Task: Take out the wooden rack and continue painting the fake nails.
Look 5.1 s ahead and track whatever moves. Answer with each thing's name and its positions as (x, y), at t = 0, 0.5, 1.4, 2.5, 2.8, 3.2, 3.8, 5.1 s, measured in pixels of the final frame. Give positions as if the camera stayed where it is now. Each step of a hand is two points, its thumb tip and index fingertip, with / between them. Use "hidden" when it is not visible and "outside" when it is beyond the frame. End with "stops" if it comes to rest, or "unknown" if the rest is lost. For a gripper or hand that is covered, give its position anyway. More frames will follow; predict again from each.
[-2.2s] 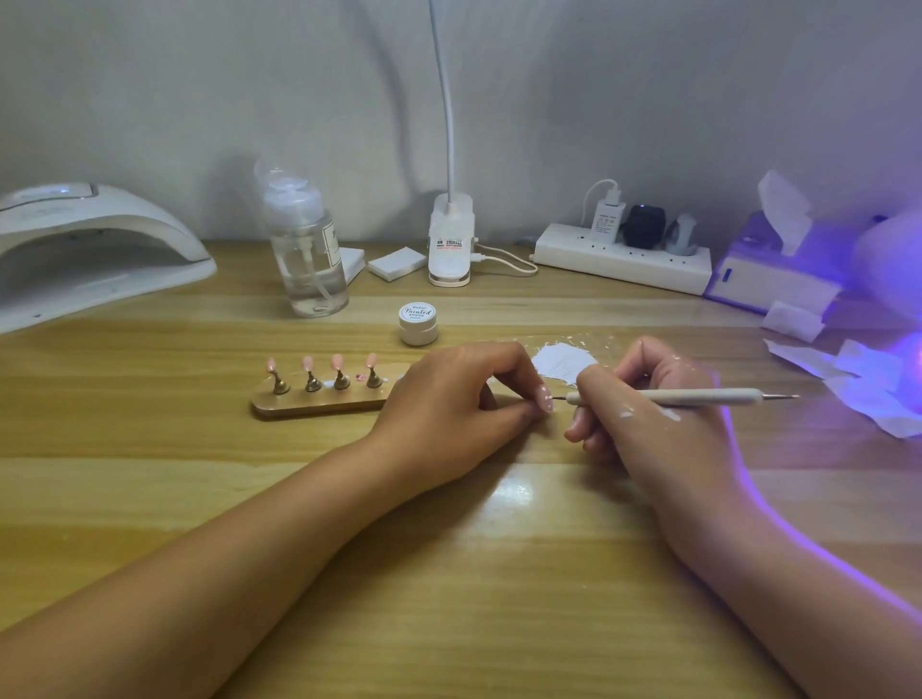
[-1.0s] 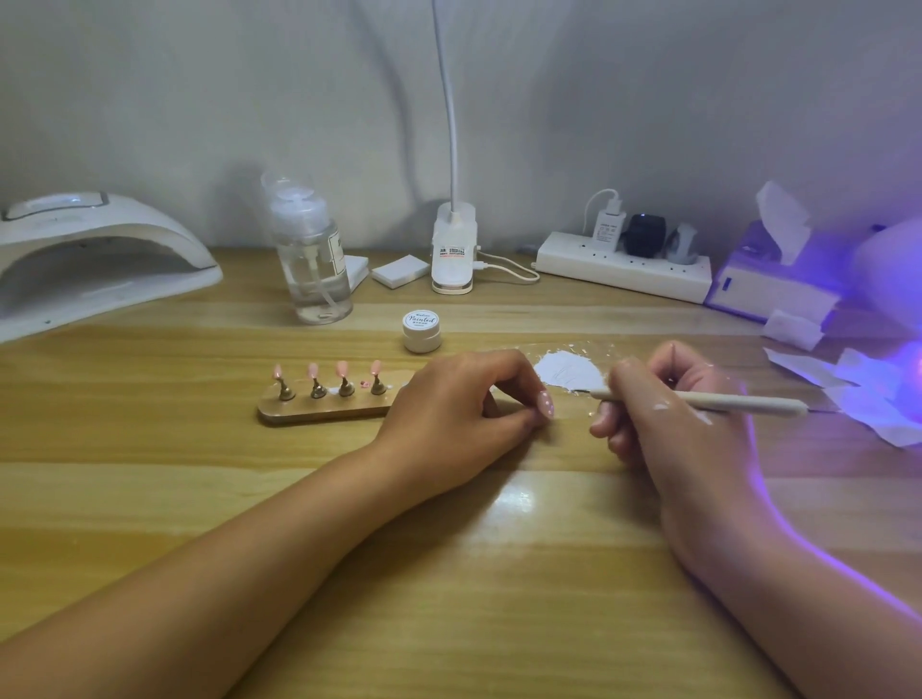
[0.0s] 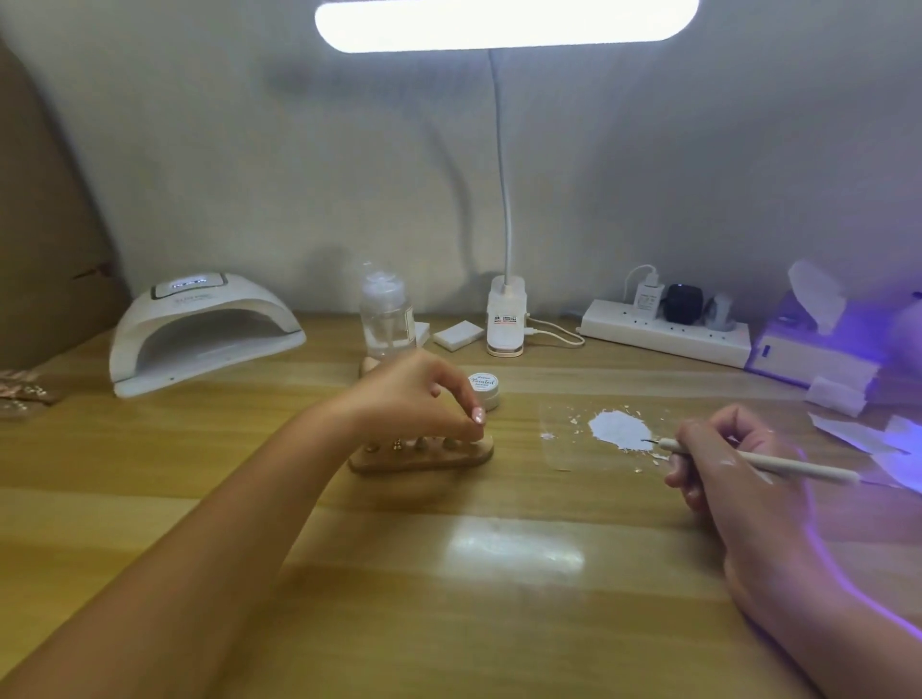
white dotting tool: (758, 461) (753, 462) (744, 460) (700, 449) (705, 450) (743, 430) (723, 464) (707, 467)
pink fake nail on metal stand: (448, 444) (447, 439) (446, 430) (599, 462) (599, 462) (593, 449) (597, 462) (599, 470)
left hand: (490, 430)/(487, 420) (483, 431)/(470, 429) (456, 439)/(448, 433) (591, 464)/(592, 462) (590, 460)/(594, 461) (586, 448)/(586, 451) (588, 466)/(602, 465) (588, 470)/(599, 472)
right hand: (678, 422)/(692, 451) (670, 422)/(694, 457) (657, 399)/(681, 443) (659, 429)/(681, 445) (670, 432)/(688, 448) (711, 392)/(718, 402) (641, 433)/(663, 451) (632, 447)/(656, 463)

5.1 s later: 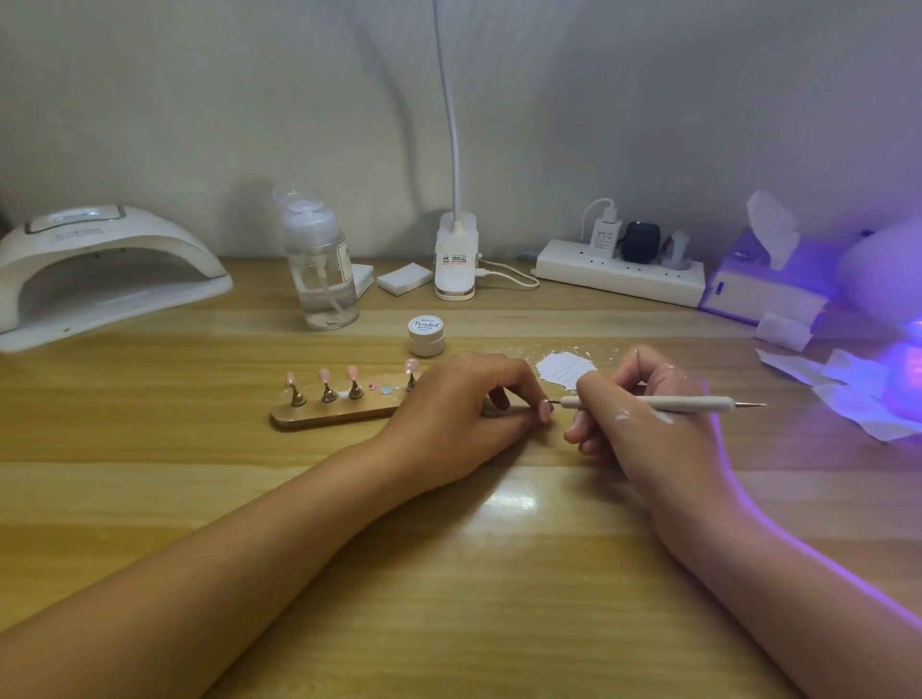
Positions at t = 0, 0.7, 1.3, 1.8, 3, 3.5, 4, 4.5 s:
white dotting tool: (655, 404) (644, 377) (671, 364) (659, 402) (650, 405) (648, 405) (687, 380) (652, 386)
right hand: (580, 387)/(604, 402) (602, 359)/(620, 376) (631, 332)/(644, 334) (573, 383)/(595, 396) (570, 384)/(588, 402) (571, 380)/(588, 400) (635, 344)/(639, 358) (595, 361)/(621, 382)

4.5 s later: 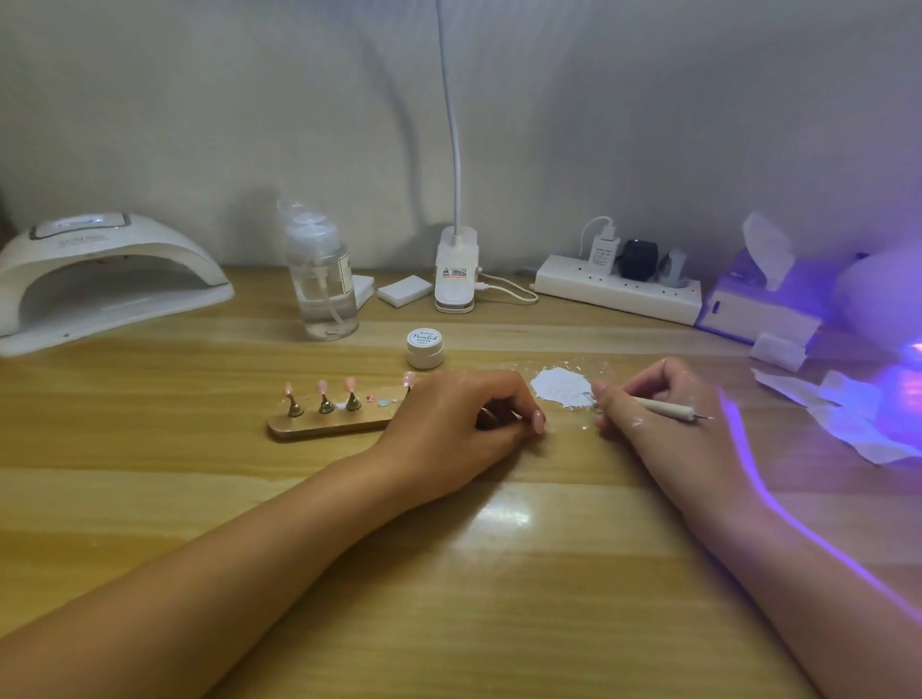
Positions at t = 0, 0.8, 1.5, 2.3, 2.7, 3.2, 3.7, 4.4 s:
right hand: (592, 377)/(618, 398) (582, 366)/(608, 387) (570, 408)/(599, 422) (601, 344)/(625, 369) (598, 379)/(617, 399) (574, 378)/(597, 394) (575, 397)/(596, 412) (574, 396)/(595, 414)

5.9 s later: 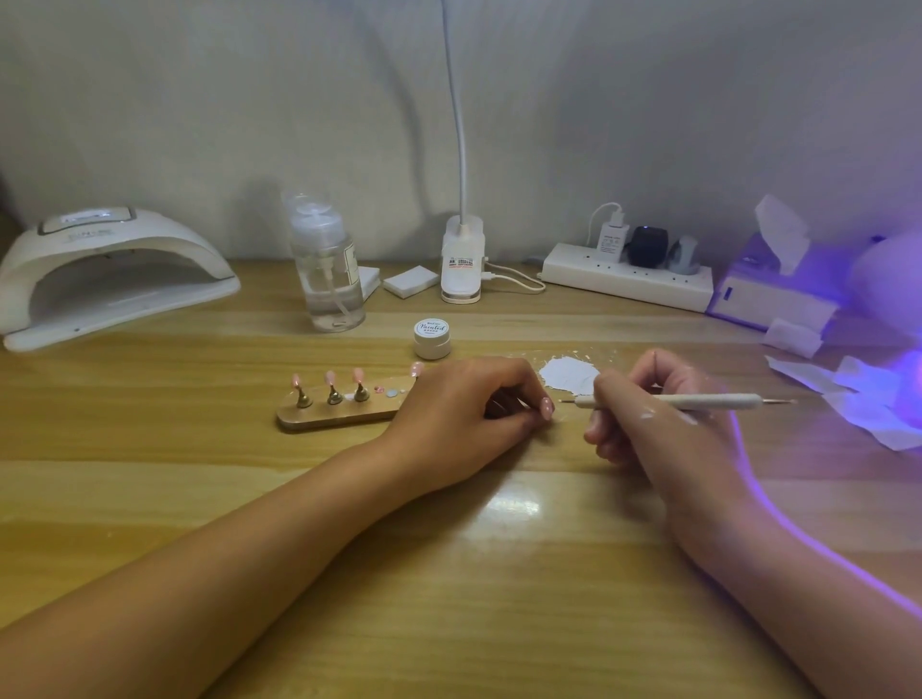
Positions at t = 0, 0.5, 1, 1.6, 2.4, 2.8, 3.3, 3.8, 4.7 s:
white dotting tool: (674, 401) (659, 409) (658, 410) (678, 404) (647, 390) (652, 385) (671, 404) (657, 411) (661, 409)
right hand: (592, 384)/(622, 397) (580, 399)/(612, 414) (585, 405)/(604, 415) (593, 369)/(621, 389) (596, 363)/(618, 384) (610, 350)/(623, 366) (588, 389)/(623, 407) (581, 405)/(596, 415) (581, 396)/(608, 412)

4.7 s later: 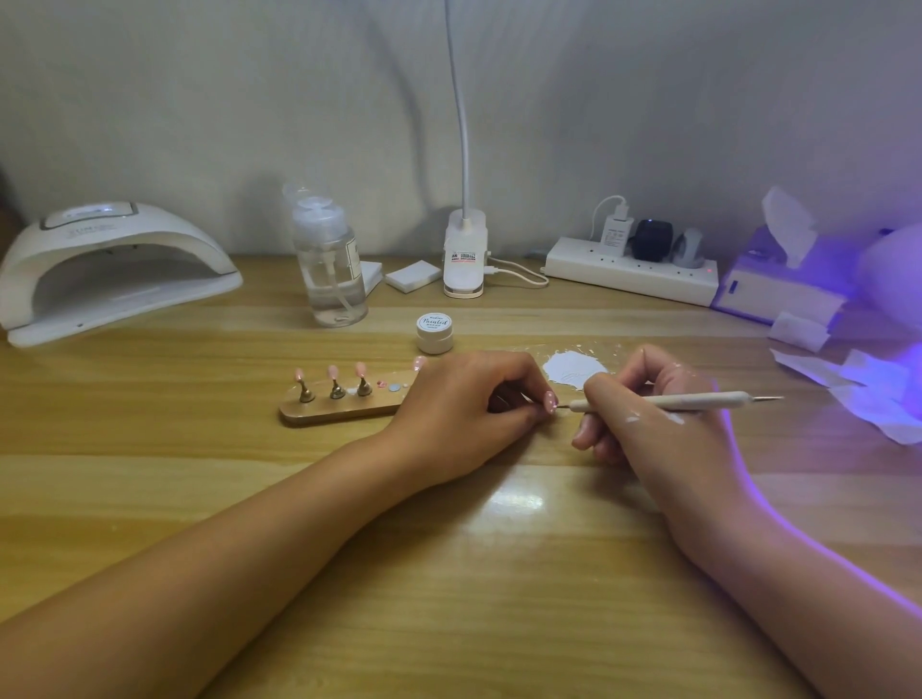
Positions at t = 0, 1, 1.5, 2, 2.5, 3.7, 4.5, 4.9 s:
white dotting tool: (667, 402) (663, 402) (668, 403) (667, 404) (696, 399) (707, 394) (701, 394) (698, 367)
pink fake nail on metal stand: (550, 404) (551, 406) (551, 405) (552, 404) (551, 404) (396, 371) stops
pink fake nail on metal stand: (363, 380) (363, 380) (363, 380) (363, 380) (363, 380) hidden (360, 378) (428, 316)
left hand: (542, 405)/(556, 406) (538, 405)/(554, 406) (538, 405)/(555, 406) (539, 405)/(555, 406) (539, 406)/(553, 407) (402, 386)/(403, 376) (365, 387)/(367, 380) (439, 326)/(437, 312)
right hand: (585, 390)/(613, 406) (583, 373)/(607, 397) (589, 392)/(618, 407) (591, 398)/(610, 409) (613, 375)/(631, 392) (632, 348)/(645, 386) (627, 333)/(649, 374) (652, 324)/(662, 331)

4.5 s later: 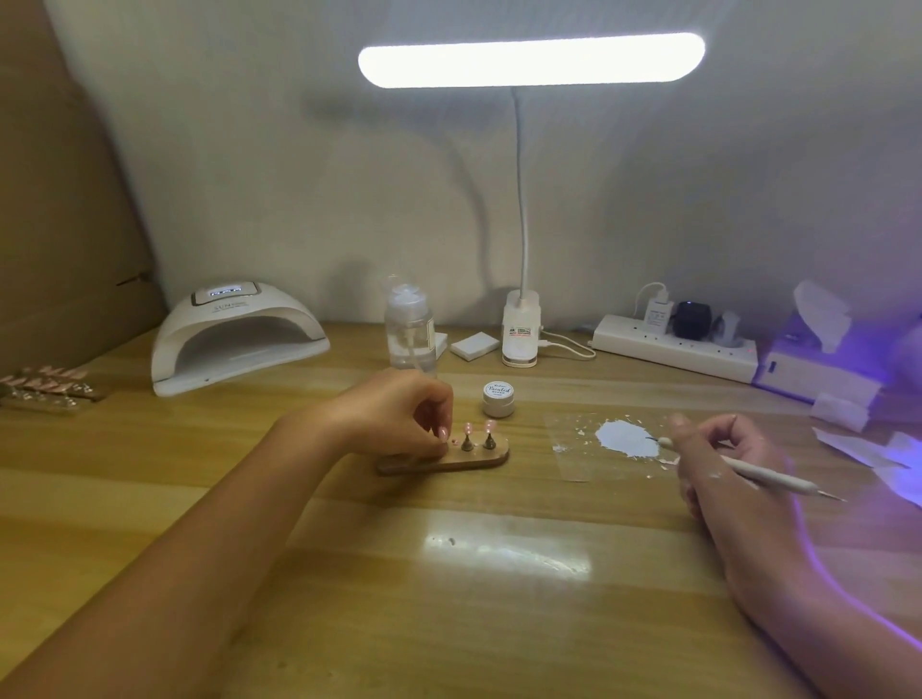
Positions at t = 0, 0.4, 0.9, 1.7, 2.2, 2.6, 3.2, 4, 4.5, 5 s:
white dotting tool: (742, 467) (738, 443) (696, 457) (678, 463) (718, 454) (706, 468) (699, 471) (700, 472) (709, 437) (689, 456)
pink fake nail on metal stand: (442, 437) (511, 391) (608, 468) (613, 470) (598, 461) (602, 471) stops
left hand: (443, 444)/(446, 438) (515, 398)/(515, 388) (597, 470)/(605, 467) (605, 475)/(617, 475) (596, 462)/(604, 461) (596, 473)/(601, 473) (595, 474)/(602, 474) stops
right hand: (673, 409)/(694, 446) (695, 403)/(704, 409) (656, 434)/(676, 452) (639, 439)/(667, 455) (657, 400)/(666, 421) (632, 447)/(656, 465) (630, 456)/(654, 468) (632, 452)/(657, 467) (677, 410)/(674, 431) (663, 437)/(674, 449)

